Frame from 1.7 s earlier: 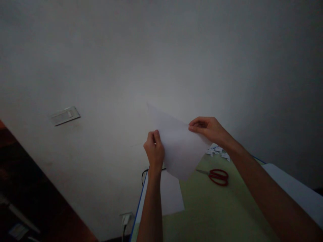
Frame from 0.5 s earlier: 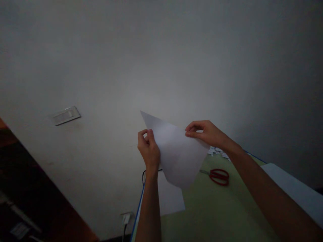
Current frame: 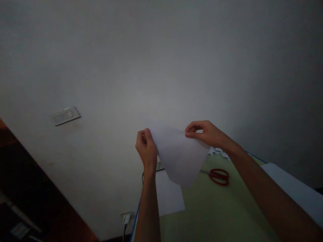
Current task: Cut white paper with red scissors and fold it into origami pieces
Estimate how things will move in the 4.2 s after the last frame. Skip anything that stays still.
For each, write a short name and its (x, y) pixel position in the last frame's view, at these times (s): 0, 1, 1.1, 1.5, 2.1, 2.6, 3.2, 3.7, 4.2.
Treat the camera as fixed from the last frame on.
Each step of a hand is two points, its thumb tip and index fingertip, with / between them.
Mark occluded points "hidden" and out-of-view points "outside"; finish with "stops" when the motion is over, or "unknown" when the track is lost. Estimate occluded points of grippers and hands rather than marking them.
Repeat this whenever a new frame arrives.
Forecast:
folded white paper sheet: (179, 153) (181, 156) (181, 157) (180, 160) (183, 156) (184, 135) (183, 138) (180, 158) (182, 166)
left hand: (147, 129)/(151, 136) (142, 129)/(145, 136) (141, 129)/(144, 136) (138, 130)/(142, 134) (147, 129)/(149, 136) (169, 137)/(167, 141) (170, 135)/(169, 138) (173, 143)/(173, 146) (180, 149)/(181, 153)
right hand: (184, 135)/(186, 135) (184, 140)/(185, 140) (184, 141)/(185, 141) (184, 144)/(185, 143) (187, 138)/(188, 137) (197, 120)/(200, 119) (193, 119)/(195, 100) (187, 132)/(185, 129) (183, 150)/(182, 150)

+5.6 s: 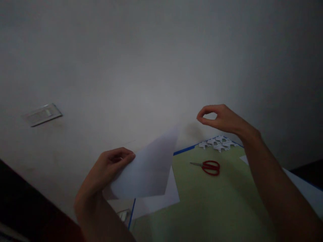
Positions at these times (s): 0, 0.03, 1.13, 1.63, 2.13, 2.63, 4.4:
folded white paper sheet: (150, 169) (150, 170) (174, 160) (171, 156) (183, 145) (188, 132) (156, 135)
left hand: (136, 155)/(135, 161) (137, 155)/(136, 160) (167, 144)/(170, 144) (163, 144)/(165, 145) (155, 145)/(156, 148) (139, 137)/(138, 139) (140, 128)/(129, 130)
right hand: (200, 120)/(198, 121) (197, 121)/(195, 120) (170, 141)/(169, 139) (173, 137)/(171, 137) (188, 128)/(188, 128) (202, 116)/(197, 116) (201, 156)/(201, 154)

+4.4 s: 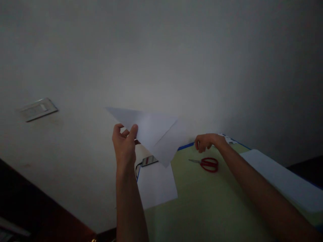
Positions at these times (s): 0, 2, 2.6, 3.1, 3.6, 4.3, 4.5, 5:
folded white paper sheet: (155, 132) outside (221, 241) (218, 233) (221, 240) outside stops
red-handled scissors: (206, 164) outside outside outside outside outside outside outside
left hand: (139, 125)/(127, 126) outside outside outside outside outside stops
right hand: (200, 154)/(199, 152) outside unknown

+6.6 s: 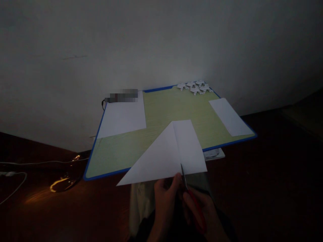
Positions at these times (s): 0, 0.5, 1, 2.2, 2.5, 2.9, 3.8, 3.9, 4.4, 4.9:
folded white paper sheet: (170, 154) (170, 154) hidden (169, 153) (169, 153) (169, 153) (171, 151) (172, 150) (175, 151) (175, 151)
red-handled scissors: (191, 197) (191, 196) (190, 195) (191, 195) (191, 195) (191, 195) (200, 204) (202, 203) (213, 207) (207, 204)
right hand: (182, 192)/(181, 204) (182, 193)/(179, 203) (183, 192)/(181, 204) (183, 191)/(178, 201) (182, 191)/(175, 197) (183, 190)/(173, 195) (196, 206)/(186, 194) (200, 206)/(189, 194) (205, 196)/(189, 193) (201, 204)/(191, 199)

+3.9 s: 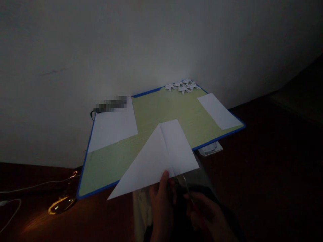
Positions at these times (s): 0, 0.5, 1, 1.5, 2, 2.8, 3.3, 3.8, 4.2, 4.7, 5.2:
folded white paper sheet: (160, 157) (163, 157) (163, 157) (167, 159) (167, 158) (171, 160) (173, 160) (171, 161) (169, 162) (168, 164) (167, 164)
red-handled scissors: (194, 207) (205, 209) (198, 207) (194, 199) (193, 195) (195, 193) (196, 195) (197, 193) stops
left hand: (168, 171)/(173, 184) (174, 171)/(176, 185) (173, 172)/(174, 190) (177, 174)/(177, 194) (177, 176)/(180, 193) (182, 177)/(183, 191) (183, 177)/(180, 188) unknown
right hand: (191, 211)/(182, 199) (196, 200)/(183, 198) (191, 210)/(184, 204) (187, 198)/(180, 200) (185, 190)/(180, 199) (189, 184)/(185, 193) (193, 188)/(188, 190) (190, 185)/(188, 189) (189, 187)/(189, 191) (189, 185)/(187, 189) (191, 185)/(188, 190)

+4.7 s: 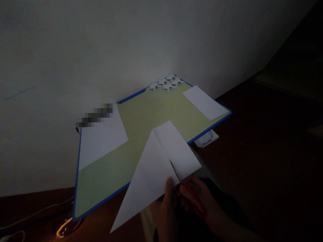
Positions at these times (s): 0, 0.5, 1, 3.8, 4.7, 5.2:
left hand: (172, 178)/(174, 191) (172, 180)/(174, 195) (171, 180)/(173, 188) (169, 175)/(171, 181) (170, 176)/(174, 194) (167, 176)/(170, 183)

